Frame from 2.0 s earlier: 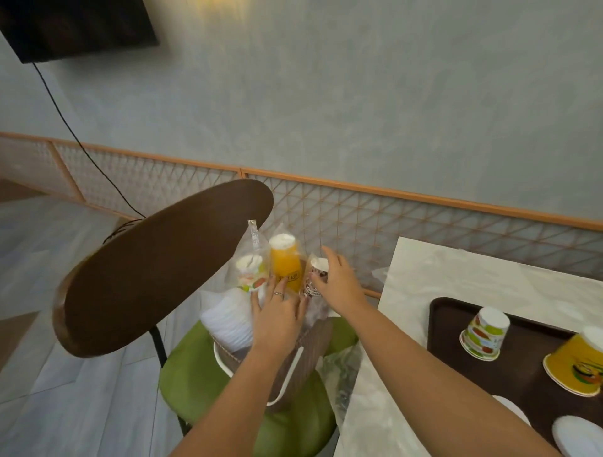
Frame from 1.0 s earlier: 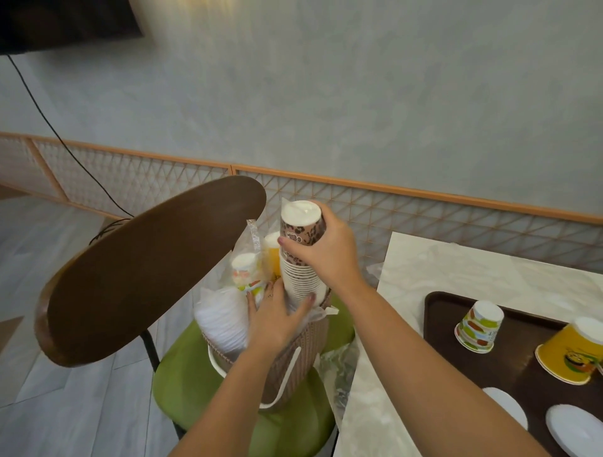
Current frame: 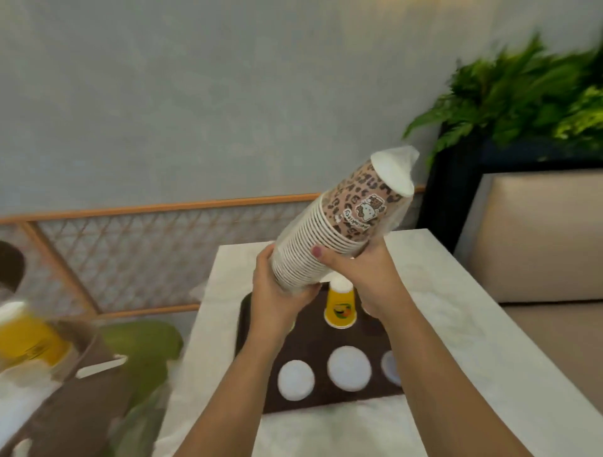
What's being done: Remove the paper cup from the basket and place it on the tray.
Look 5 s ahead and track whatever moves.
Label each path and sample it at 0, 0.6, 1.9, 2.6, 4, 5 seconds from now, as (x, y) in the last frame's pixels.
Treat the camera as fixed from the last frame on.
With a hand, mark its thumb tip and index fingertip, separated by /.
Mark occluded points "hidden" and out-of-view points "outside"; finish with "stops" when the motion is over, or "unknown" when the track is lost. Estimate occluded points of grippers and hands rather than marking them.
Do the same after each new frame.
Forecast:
wrapped stack of leopard-print paper cups: (339, 221) (461, 241) (427, 260) stops
left hand: (326, 284)/(285, 245) (444, 282)/(414, 258) (425, 276)/(404, 252) (228, 290)/(220, 266) outside outside
right hand: (314, 252)/(333, 215) (444, 252)/(466, 228) (424, 263)/(458, 233) (258, 284)/(259, 257) outside outside

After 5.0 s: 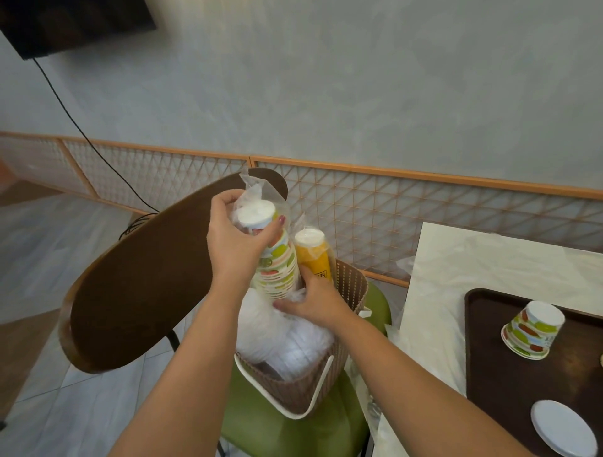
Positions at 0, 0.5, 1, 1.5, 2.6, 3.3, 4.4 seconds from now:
wrapped stack of fruit-print paper cups: (268, 247) (264, 242) (269, 200) (502, 186) outside outside outside
left hand: (282, 220)/(246, 194) (287, 241)/(260, 221) (298, 184)/(263, 161) (547, 166)/(461, 132) outside outside outside
right hand: (270, 302)/(285, 264) (270, 302)/(284, 263) (268, 282)/(293, 232) (420, 286)/(459, 235) outside outside outside

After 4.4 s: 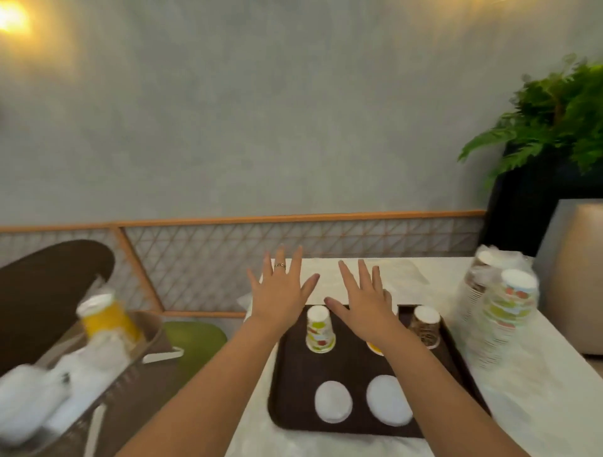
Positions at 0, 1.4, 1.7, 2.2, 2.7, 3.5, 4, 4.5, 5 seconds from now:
wrapped stack of yellow paper cups: hidden (102, 321) (110, 313) (117, 292) (157, 275) (370, 268) (544, 324) (525, 346) (505, 346)
left hand: (315, 272)/(297, 242) (111, 351)/(82, 332) (112, 352)/(82, 329) (116, 340)/(87, 321) (86, 321)/(77, 305) (302, 296)/(284, 268) (511, 369)/(461, 313) (538, 400)/(497, 361) (539, 395)/(499, 356)
right hand: (326, 293)/(342, 255) (81, 340)/(111, 303) (82, 328)/(113, 297) (87, 283)/(126, 252) (150, 248)/(190, 234) (340, 291)/(380, 257) (530, 339)/(580, 312) (519, 356)/(561, 325) (501, 355)/(538, 327)

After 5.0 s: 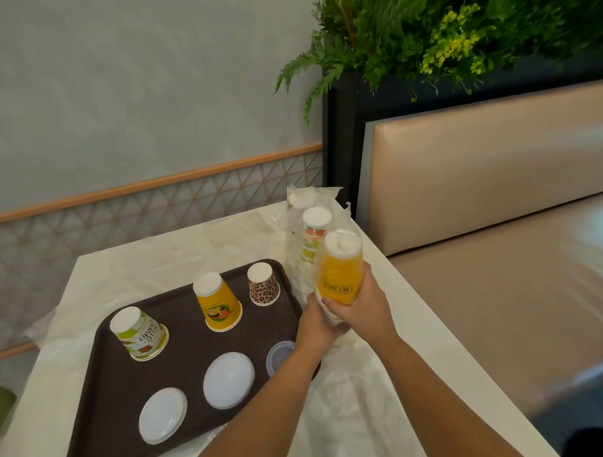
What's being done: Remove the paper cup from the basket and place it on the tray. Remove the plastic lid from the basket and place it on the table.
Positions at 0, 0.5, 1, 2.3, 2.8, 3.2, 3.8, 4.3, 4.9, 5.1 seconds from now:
bag of large white lids: outside outside outside outside outside outside outside outside (319, 411) (360, 393)
bag of small white lids: hidden hidden outside outside hidden hidden hidden hidden (216, 438) (290, 408)
left hand: (354, 320)/(326, 293) (295, 285)/(269, 251) (6, 354)/outside outside outside outside unknown
right hand: (317, 299)/(346, 259) (269, 253)/(293, 198) (24, 326)/(39, 252) outside outside outside outside outside/(2, 344) (319, 399)/(319, 341) (364, 385)/(361, 341)

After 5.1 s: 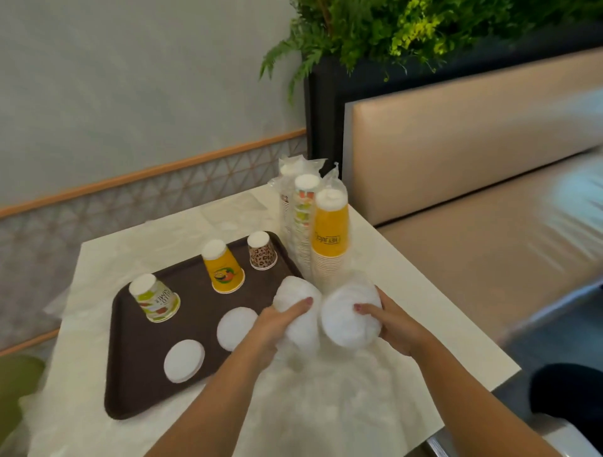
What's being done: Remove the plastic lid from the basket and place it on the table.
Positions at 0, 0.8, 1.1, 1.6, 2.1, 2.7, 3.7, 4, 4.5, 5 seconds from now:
bag of large white lids: (351, 314) (367, 297) (368, 294) (366, 297) (366, 297) (366, 297) hidden hidden hidden hidden
bag of small white lids: (298, 306) (345, 316) (344, 317) (344, 349) (344, 349) hidden hidden hidden hidden hidden
left hand: (314, 299)/(297, 304) (348, 302)/(314, 325) (345, 311)/(304, 321) (336, 315)/(289, 312) (318, 303)/(287, 281) (131, 313)/(94, 266) outside outside outside outside
right hand: (353, 307)/(350, 282) (364, 290)/(363, 272) (368, 286)/(366, 258) (358, 276)/(358, 255) (329, 272)/(325, 257) (133, 287)/(139, 234) outside outside outside outside

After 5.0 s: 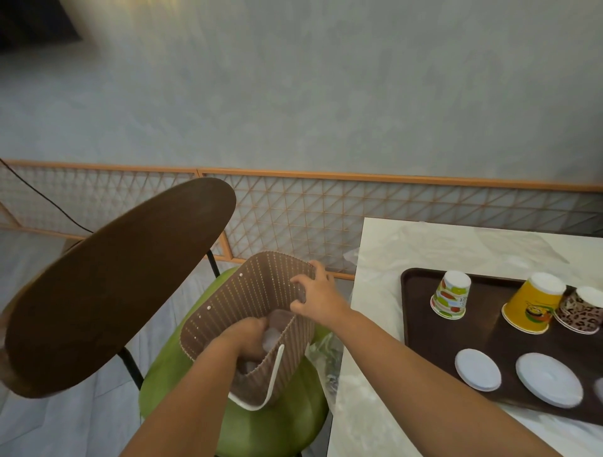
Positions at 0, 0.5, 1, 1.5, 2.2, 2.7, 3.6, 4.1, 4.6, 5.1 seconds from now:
bag of translucent lids: (271, 337) (271, 333) (281, 321) (290, 311) (252, 296) (263, 286) (417, 264) outside outside outside
right hand: (293, 300)/(292, 278) (292, 301)/(287, 277) (294, 302)/(288, 280) (298, 305)/(292, 284) (255, 312)/(260, 252) (272, 264)/(264, 261) (427, 235)/(421, 217) outside outside outside

